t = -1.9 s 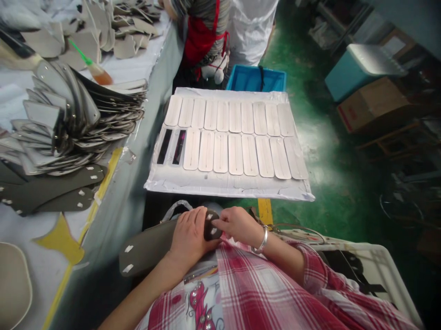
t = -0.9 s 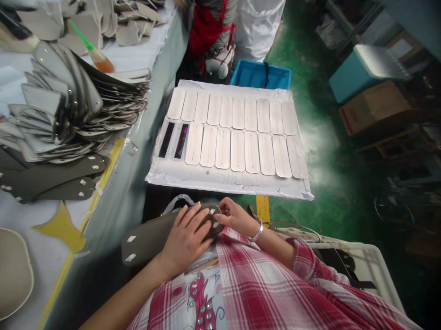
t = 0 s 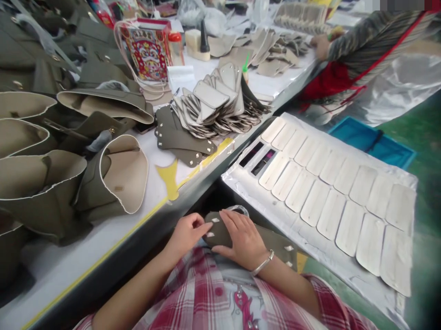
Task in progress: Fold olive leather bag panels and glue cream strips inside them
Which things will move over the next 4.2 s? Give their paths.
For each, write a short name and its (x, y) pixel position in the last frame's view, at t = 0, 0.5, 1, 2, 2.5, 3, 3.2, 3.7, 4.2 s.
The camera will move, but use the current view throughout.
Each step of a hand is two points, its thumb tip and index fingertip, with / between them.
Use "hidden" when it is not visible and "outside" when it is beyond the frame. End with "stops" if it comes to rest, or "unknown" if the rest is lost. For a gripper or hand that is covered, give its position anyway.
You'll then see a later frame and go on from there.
olive leather bag with studded base: (247, 240) (243, 237) (243, 238) (251, 247) (250, 242) (240, 235) (239, 235) (233, 234) (245, 245)
left hand: (212, 223)/(203, 231) (209, 225)/(200, 223) (208, 226)/(199, 223) (242, 265)/(248, 223) (240, 258)/(245, 221) (239, 254)/(238, 219) (221, 221)/(222, 204) (213, 221)/(217, 209) (247, 219)/(247, 207)
right hand: (215, 249)/(220, 214) (212, 247)/(216, 213) (204, 239)/(212, 212) (255, 274)/(264, 228) (254, 267)/(262, 226) (240, 235)/(246, 217) (237, 234)/(242, 213) (219, 220)/(220, 207) (270, 227)/(269, 229)

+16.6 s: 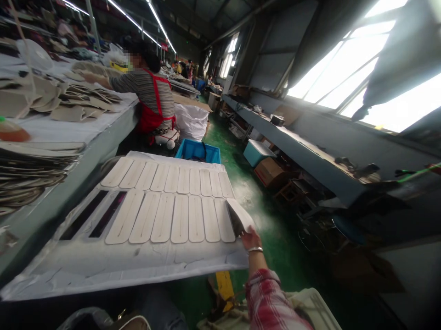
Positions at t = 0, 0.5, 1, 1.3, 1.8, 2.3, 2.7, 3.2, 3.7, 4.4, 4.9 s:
olive leather bag with open base: (127, 324) (127, 324) (127, 324) (127, 324) (127, 324) (127, 324) (127, 324) outside outside outside outside
cream strip with olive divider panel: (240, 215) (242, 220) (179, 208) hidden hidden hidden outside outside outside outside outside
right hand: (248, 227)/(247, 224) (257, 236)/(252, 228) (226, 236)/(220, 223) outside/(117, 317) unknown

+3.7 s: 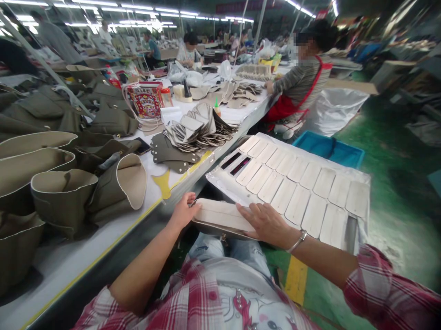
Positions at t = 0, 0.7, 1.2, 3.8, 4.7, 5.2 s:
olive leather bag with open base: (222, 229) (217, 226) (219, 227) (218, 226) (231, 224) (229, 228)
cream strip with olive divider panel: (224, 215) (219, 215) (224, 218) (230, 216) (234, 209) (231, 217)
left hand: (199, 203)/(196, 195) (220, 215)/(227, 209) (241, 246)/(248, 220) (240, 224)/(255, 222) (226, 218)/(232, 205) (197, 207)/(191, 215)
right hand: (246, 231)/(238, 205) (241, 235)/(232, 207) (267, 217)/(267, 209) unknown

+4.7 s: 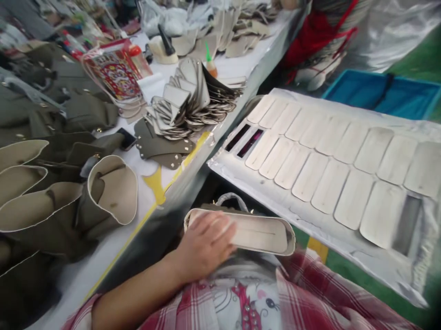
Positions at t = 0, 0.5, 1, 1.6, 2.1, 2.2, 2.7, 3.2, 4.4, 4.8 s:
olive leather bag with open base: (240, 235) (237, 237) (229, 235) (234, 239) (235, 237) (235, 238) (236, 237) (237, 238) (232, 233) (228, 233)
cream strip with olive divider panel: (239, 232) (237, 231) (230, 232) (235, 232) (236, 230) (236, 232) (236, 231) (237, 232) (232, 233) (228, 233)
left hand: (228, 246)/(236, 226) (191, 223)/(186, 233) (193, 226)/(189, 235) (188, 219)/(183, 230) (191, 220)/(185, 230) (189, 219)/(189, 230) (191, 219)/(183, 231) (194, 221)/(184, 229) (195, 218)/(185, 224) (252, 260)/(260, 239)

